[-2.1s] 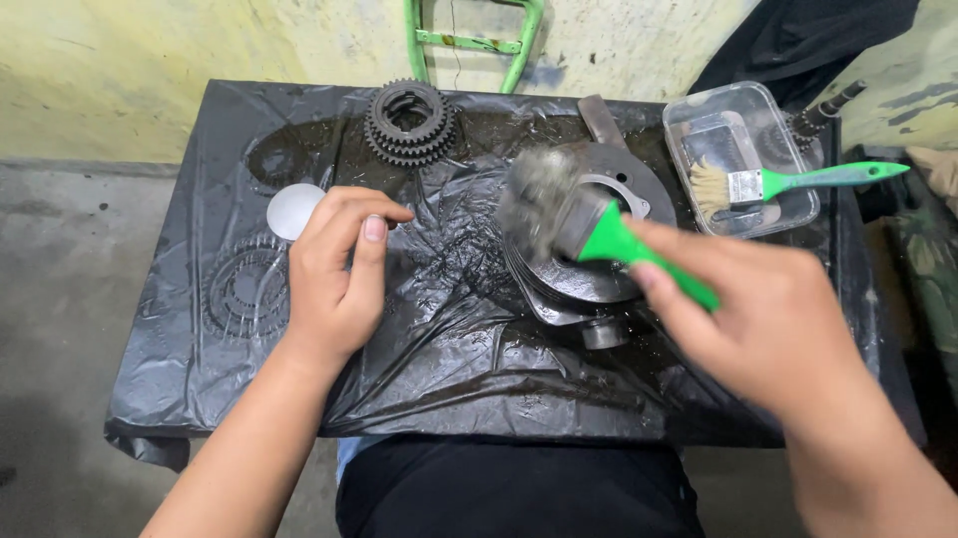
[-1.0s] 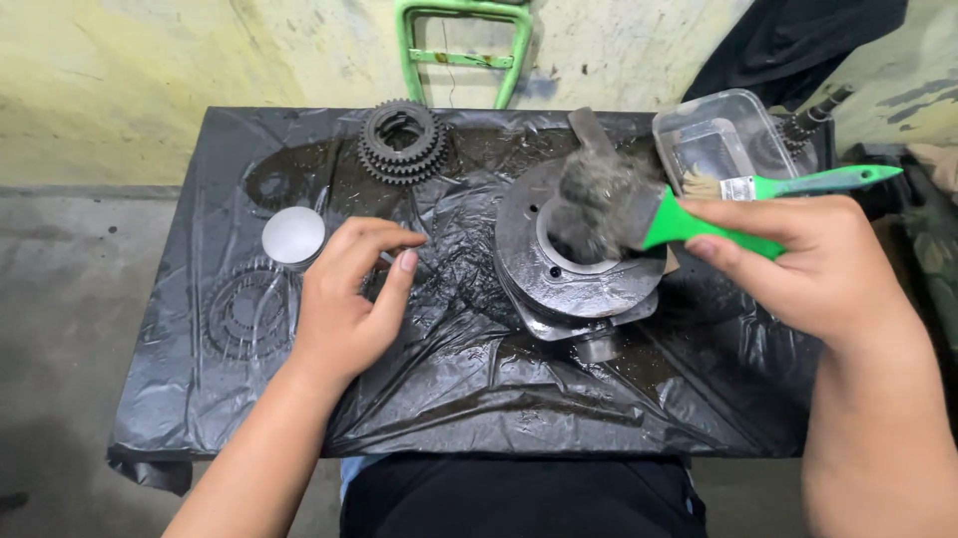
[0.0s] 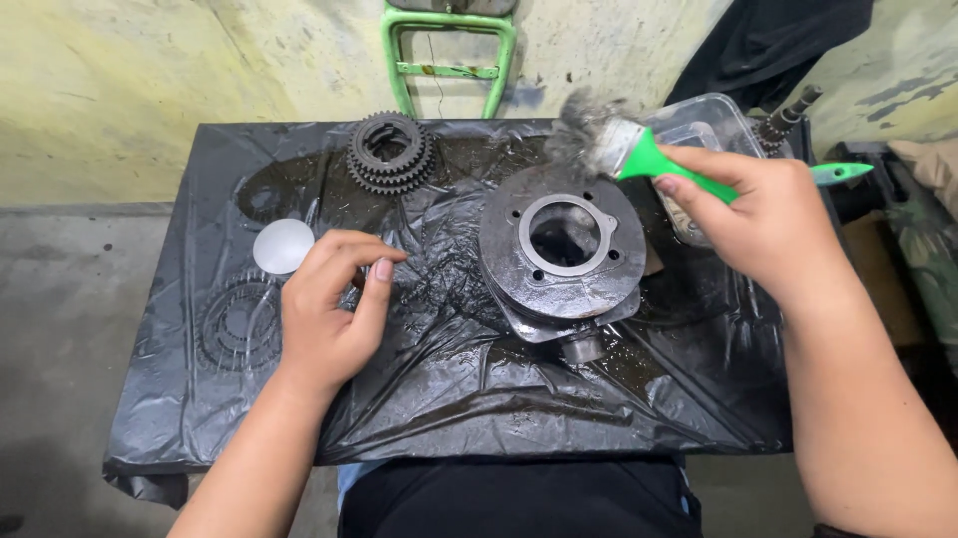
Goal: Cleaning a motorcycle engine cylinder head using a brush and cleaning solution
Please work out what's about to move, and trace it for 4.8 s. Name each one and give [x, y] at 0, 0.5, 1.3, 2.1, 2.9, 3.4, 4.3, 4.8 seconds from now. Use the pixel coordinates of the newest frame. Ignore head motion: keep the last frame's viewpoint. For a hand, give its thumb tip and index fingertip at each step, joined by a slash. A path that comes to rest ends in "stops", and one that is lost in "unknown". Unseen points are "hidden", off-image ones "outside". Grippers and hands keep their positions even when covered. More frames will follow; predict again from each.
wide green brush with dark bristles: [644, 155] [594, 189] [671, 179] [731, 200] [626, 324] [623, 366] [726, 363] [703, 340]
left hand: [384, 261]/[400, 262] [392, 262]/[407, 263] [400, 268]/[416, 266] [403, 272]/[418, 269] [400, 271]/[416, 264] [385, 264]/[404, 253] [389, 261]/[406, 255] [381, 260]/[397, 255]
right hand: [670, 185]/[663, 153] [631, 215]/[618, 176] [697, 207]/[695, 169] [743, 222]/[746, 183] [663, 343]/[658, 310] [670, 374]/[659, 342] [751, 370]/[733, 341] [747, 351]/[723, 321]

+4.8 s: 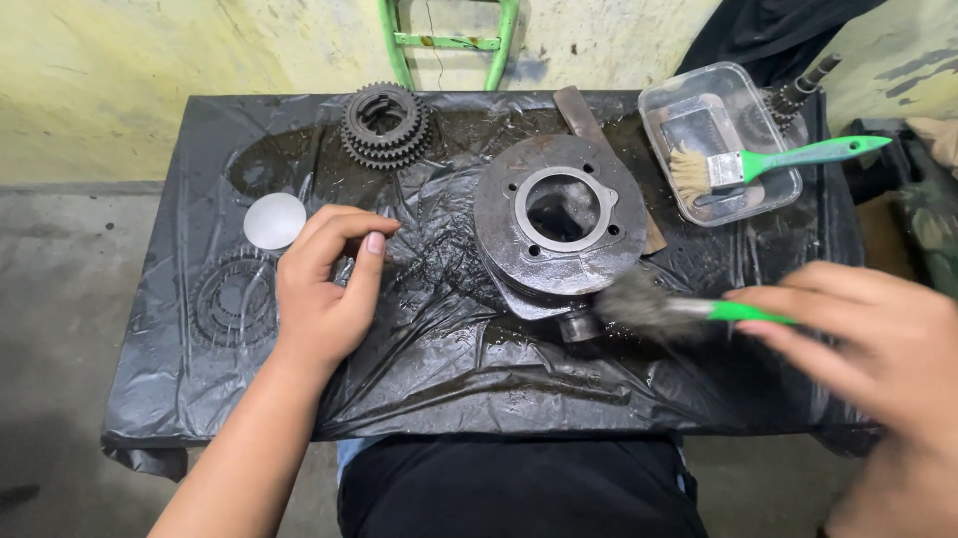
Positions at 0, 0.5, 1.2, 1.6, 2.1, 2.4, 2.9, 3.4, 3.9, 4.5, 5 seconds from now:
wide green brush with dark bristles: [716, 309] [803, 275] [811, 263] stops
green and teal brush with pale bristles: [757, 163] [757, 163] [757, 163] [766, 157] [737, 136] [731, 130] [747, 142] [764, 130] [825, 88] [784, 131] [687, 142]
left hand: [376, 234]/[394, 230] [431, 276]/[439, 264] [578, 328]/[583, 320] [592, 326]/[579, 324] [545, 354]/[503, 364] [559, 336]/[563, 325] [583, 323]/[571, 322] [457, 328]/[430, 335] [431, 335]/[436, 318] [416, 258]/[420, 243] [403, 216]/[410, 212]
right hand: [755, 331]/[730, 300] [836, 277]/[831, 275] [917, 166]/[935, 138] [840, 121]/[843, 118] [726, 137]/[727, 139] [725, 118]/[723, 127] [735, 117]/[734, 127] [763, 99]/[750, 124] [879, 26]/[821, 87] [803, 99]/[766, 140] [695, 105]/[720, 176]

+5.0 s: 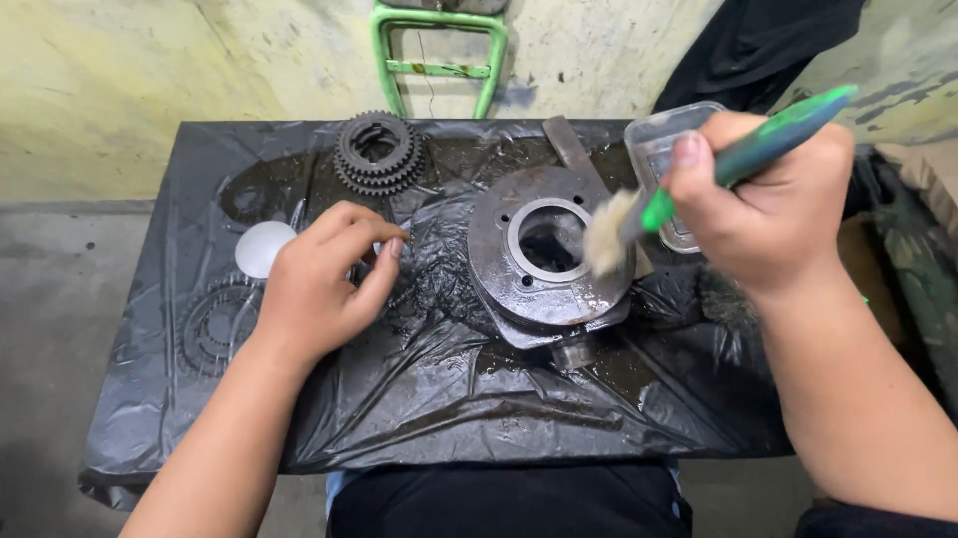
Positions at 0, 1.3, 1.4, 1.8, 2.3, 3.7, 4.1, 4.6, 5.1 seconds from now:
green and teal brush with pale bristles: [666, 203] [628, 262] [638, 231] [643, 219] [635, 185] [541, 186] [551, 180] [536, 205] [541, 217]
left hand: [394, 246]/[402, 242] [399, 237]/[392, 202] [405, 228]/[403, 190] [407, 213]/[401, 179] [423, 224]/[425, 195] [395, 220]/[428, 204] stops
right hand: [675, 145]/[701, 211] [647, 200]/[643, 248] [665, 166]/[649, 216] [712, 158]/[682, 206] [695, 114]/[675, 170] [546, 138]/[587, 195] [559, 136]/[609, 193] [550, 149]/[573, 199] [542, 165]/[544, 203]

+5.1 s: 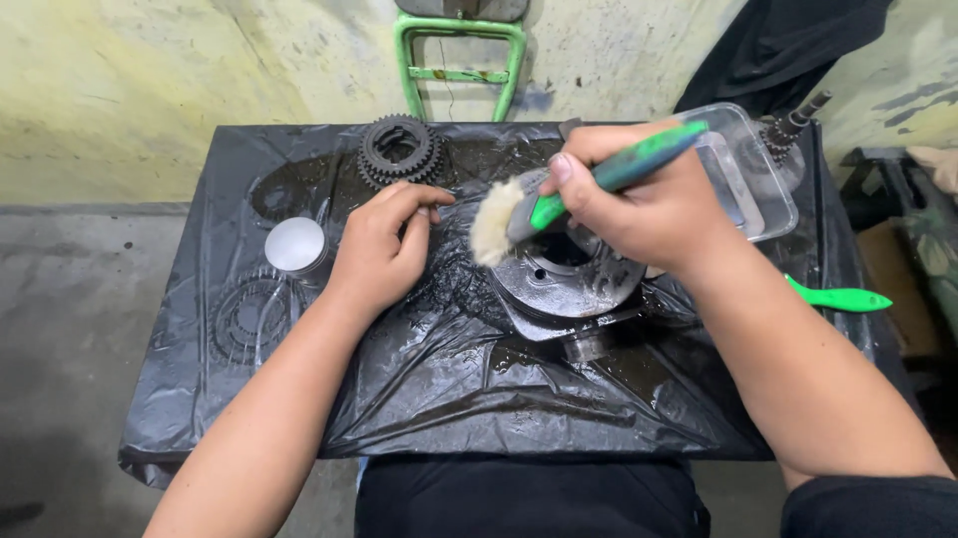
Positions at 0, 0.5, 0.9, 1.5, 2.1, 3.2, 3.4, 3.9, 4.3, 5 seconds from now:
green and teal brush with pale bristles: [554, 206] [558, 224] [546, 228] [548, 234] [589, 235] [635, 153] [590, 158] [593, 243] [661, 145] [599, 143]
left hand: [414, 216]/[450, 201] [424, 225]/[456, 212] [428, 228]/[460, 219] [432, 225]/[464, 217] [431, 224]/[464, 220] [436, 234]/[465, 227] stops
right hand: [557, 161]/[558, 197] [550, 175]/[549, 214] [541, 186]/[558, 226] [548, 177]/[544, 220] [568, 180]/[580, 234] [641, 98]/[663, 153] [592, 119]/[606, 158] [572, 194]/[574, 235] [667, 81]/[656, 130] [603, 91]/[614, 134]

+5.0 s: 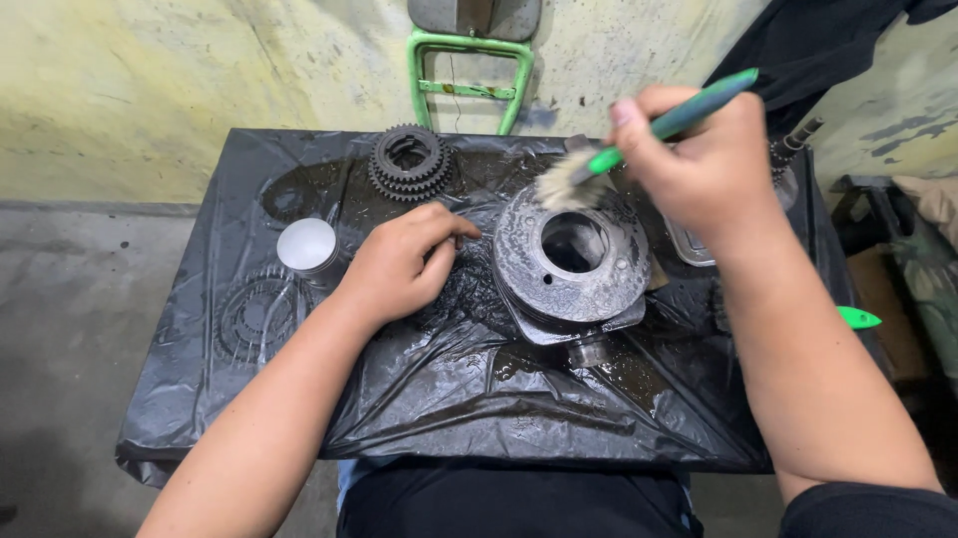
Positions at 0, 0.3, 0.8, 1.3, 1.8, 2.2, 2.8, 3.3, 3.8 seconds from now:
green and teal brush with pale bristles: [609, 158] [616, 161] [628, 162] [585, 208] [608, 243] [606, 246] [653, 251] [664, 253] [630, 174]
right hand: [615, 110]/[624, 151] [622, 110]/[659, 160] [639, 115]/[689, 164] [584, 171]/[583, 204] [597, 203]/[607, 237] [594, 206]/[617, 246] [640, 203]/[695, 242] [648, 215]/[707, 242] [630, 146]/[646, 171]

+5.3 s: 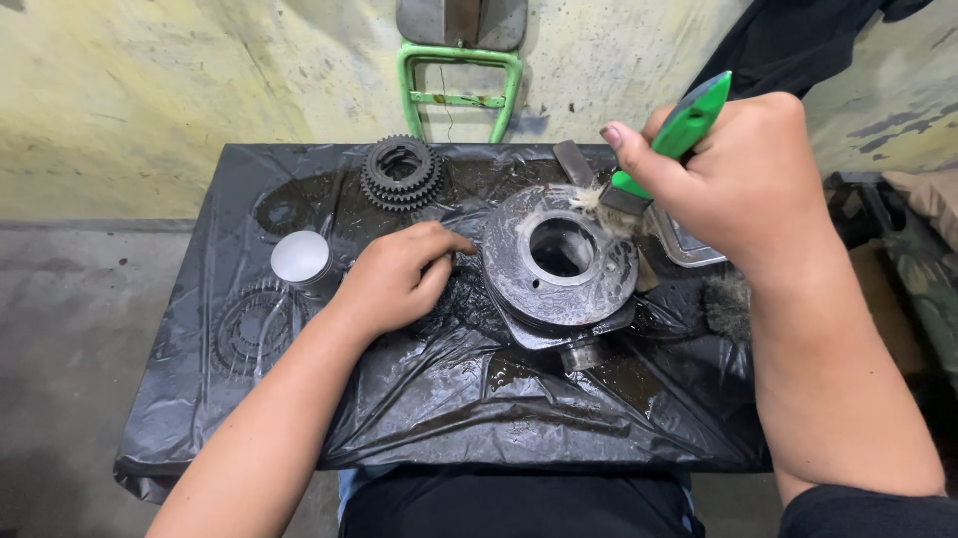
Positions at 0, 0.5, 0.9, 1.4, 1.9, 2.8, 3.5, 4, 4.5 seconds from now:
green and teal brush with pale bristles: [635, 179] [616, 162] [624, 177] [598, 184] [597, 178] [545, 229] [570, 265] [661, 213] [613, 198]
right hand: [619, 135]/[657, 183] [595, 144]/[624, 153] [619, 125]/[654, 169] [603, 137]/[648, 182] [605, 135]/[631, 176] [545, 208]/[553, 224] [564, 244]/[583, 261] [657, 184]/[671, 210] [610, 183]/[621, 194]

